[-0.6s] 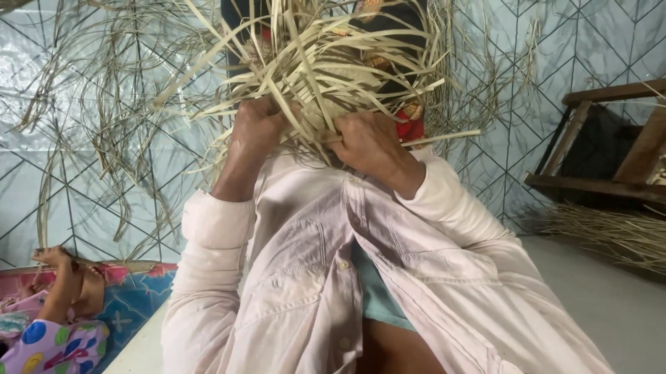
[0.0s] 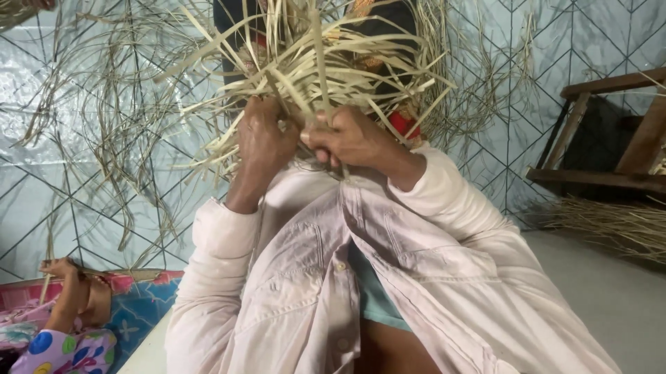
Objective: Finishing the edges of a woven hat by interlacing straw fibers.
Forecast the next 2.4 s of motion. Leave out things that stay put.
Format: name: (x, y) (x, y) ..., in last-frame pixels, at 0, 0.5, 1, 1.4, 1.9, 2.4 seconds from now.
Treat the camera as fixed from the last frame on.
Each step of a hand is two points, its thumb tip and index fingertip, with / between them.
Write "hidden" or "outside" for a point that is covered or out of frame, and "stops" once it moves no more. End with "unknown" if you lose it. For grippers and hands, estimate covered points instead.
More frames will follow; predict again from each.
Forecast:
left hand: (295, 121)/(287, 117) (307, 119)/(300, 116) (303, 120)/(290, 132) (306, 118)/(294, 119) (302, 113)/(299, 112) (299, 113)/(292, 113)
right hand: (304, 131)/(322, 151) (291, 84)/(289, 78) (286, 86)/(296, 87) (309, 151)/(316, 144) (326, 136)/(331, 128) (294, 89)/(294, 93)

